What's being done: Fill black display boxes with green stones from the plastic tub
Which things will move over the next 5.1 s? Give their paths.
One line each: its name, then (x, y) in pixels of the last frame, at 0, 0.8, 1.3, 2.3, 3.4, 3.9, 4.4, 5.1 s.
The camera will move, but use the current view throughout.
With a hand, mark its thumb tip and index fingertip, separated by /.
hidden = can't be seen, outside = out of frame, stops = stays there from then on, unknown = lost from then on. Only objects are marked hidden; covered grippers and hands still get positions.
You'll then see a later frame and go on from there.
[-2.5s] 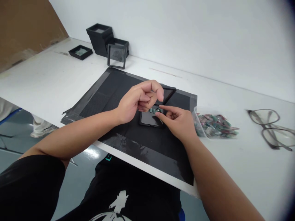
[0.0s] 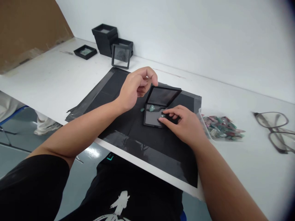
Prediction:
pale green stone: (153, 109) (153, 108) (153, 110) (155, 111) (153, 112) (169, 98) (175, 94) (176, 98)
left hand: (148, 77)/(152, 86) (150, 110)/(150, 106) (151, 113)/(152, 106) (151, 111)/(150, 104) (154, 114)/(154, 110) (170, 95)/(166, 99) (174, 85)/(163, 101) (181, 92)/(168, 102)
right hand: (160, 118)/(162, 113) (162, 117)/(164, 117) (162, 117)/(164, 117) (164, 117)/(160, 116) (163, 113)/(164, 111) (162, 112)/(164, 111) (158, 116)/(162, 114) (164, 113)/(169, 99)

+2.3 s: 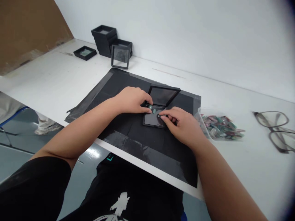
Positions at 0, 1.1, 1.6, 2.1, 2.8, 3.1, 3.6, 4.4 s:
green patterned stone: (159, 115) (159, 116) (160, 115) (161, 114) (160, 110) stops
pale green stone: (154, 110) (153, 112) (168, 97) (173, 94) (174, 98) (168, 110) (167, 110) (155, 111)
left hand: (150, 111)/(150, 104) (153, 114)/(153, 110) (169, 95)/(165, 98) (172, 84)/(162, 101) (179, 92)/(166, 101) (173, 109)/(165, 113) (170, 108)/(163, 110) (139, 105)/(131, 103)
right hand: (163, 117)/(159, 116) (162, 113)/(164, 111) (161, 112)/(163, 110) (157, 116)/(161, 114) (163, 113)/(168, 99) (165, 114)/(166, 102) (165, 113)/(165, 105) (154, 112)/(154, 106)

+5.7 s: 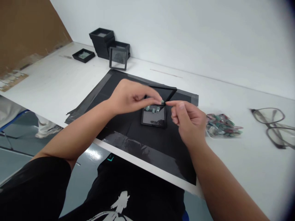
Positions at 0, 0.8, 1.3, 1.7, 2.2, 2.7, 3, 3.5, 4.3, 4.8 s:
green oval stone: (163, 103) (170, 116) (170, 113) (174, 110) (173, 109) (172, 111) (182, 110) (205, 110) (177, 110) (160, 112)
left hand: (159, 103)/(160, 100) (160, 116)/(164, 118) (163, 114)/(162, 112) (168, 113)/(165, 112) (171, 113)/(165, 111) (169, 112)/(167, 110) (167, 112)/(169, 110) (138, 83)/(151, 83) (146, 83)/(157, 94) (142, 71)/(151, 86)
right hand: (178, 102)/(166, 104) (168, 121)/(169, 111) (167, 118)/(168, 107) (168, 116)/(171, 105) (169, 112)/(172, 103) (168, 114)/(167, 105) (168, 117)/(168, 104) (203, 111)/(201, 99) (175, 113)/(172, 105) (161, 115)/(161, 110)

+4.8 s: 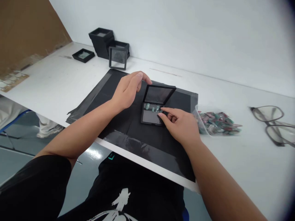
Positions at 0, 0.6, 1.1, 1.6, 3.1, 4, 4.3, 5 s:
dark green stone: hidden hidden hidden hidden (216, 118) (215, 130) (192, 137) (180, 131)
small gray oval piece: hidden hidden hidden hidden (138, 81) (138, 85) (138, 87) (138, 87)
left hand: (141, 71)/(150, 85) (135, 70)/(143, 81) unknown
right hand: (161, 113)/(161, 109) (160, 113)/(161, 107) (160, 111)/(159, 107) (161, 113)/(162, 104) (218, 120)/(216, 120) (209, 129)/(212, 122) (187, 138)/(190, 131) (181, 144)/(185, 126)

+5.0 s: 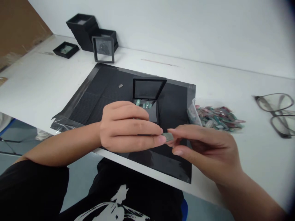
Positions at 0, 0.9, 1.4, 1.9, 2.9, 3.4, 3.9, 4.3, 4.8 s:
dark green stone: (168, 137) (169, 142) (167, 137) (165, 115) (152, 106) (151, 106) (151, 105) (155, 107) (155, 107)
left hand: (160, 138)/(159, 143) (165, 133)/(163, 138) (163, 130)/(170, 131) (143, 109)/(154, 82) (138, 104)/(150, 106) (139, 104)/(151, 105) (139, 103)/(150, 104) (147, 108)/(154, 108) (150, 111)/(144, 117)
right hand: (171, 149)/(172, 132) (168, 146)/(170, 138) (164, 141)/(164, 130) (163, 120)/(164, 112) (154, 110)/(154, 104) (154, 106)/(155, 102) (153, 108)/(155, 102) (162, 107)/(163, 100) (222, 108)/(226, 108)

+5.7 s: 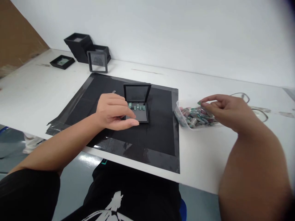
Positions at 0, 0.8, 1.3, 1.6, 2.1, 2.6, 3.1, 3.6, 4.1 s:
small green stone: hidden hidden hidden hidden hidden hidden hidden (189, 116) (204, 111)
left hand: (140, 126)/(132, 118) (125, 130)/(129, 118) (132, 116)/(129, 117) (132, 115)/(130, 118) (134, 117)/(130, 119) (135, 113)/(131, 119) (136, 114)/(132, 119) (131, 106)/(133, 112) (136, 114)/(143, 108)
right hand: (201, 106)/(200, 105) (199, 108)/(201, 102) (202, 101)/(203, 98) (204, 101)/(206, 97) (208, 107)/(204, 104) (192, 116)/(189, 114) (191, 115)/(188, 115) (191, 118)/(189, 116) (201, 118)/(203, 108)

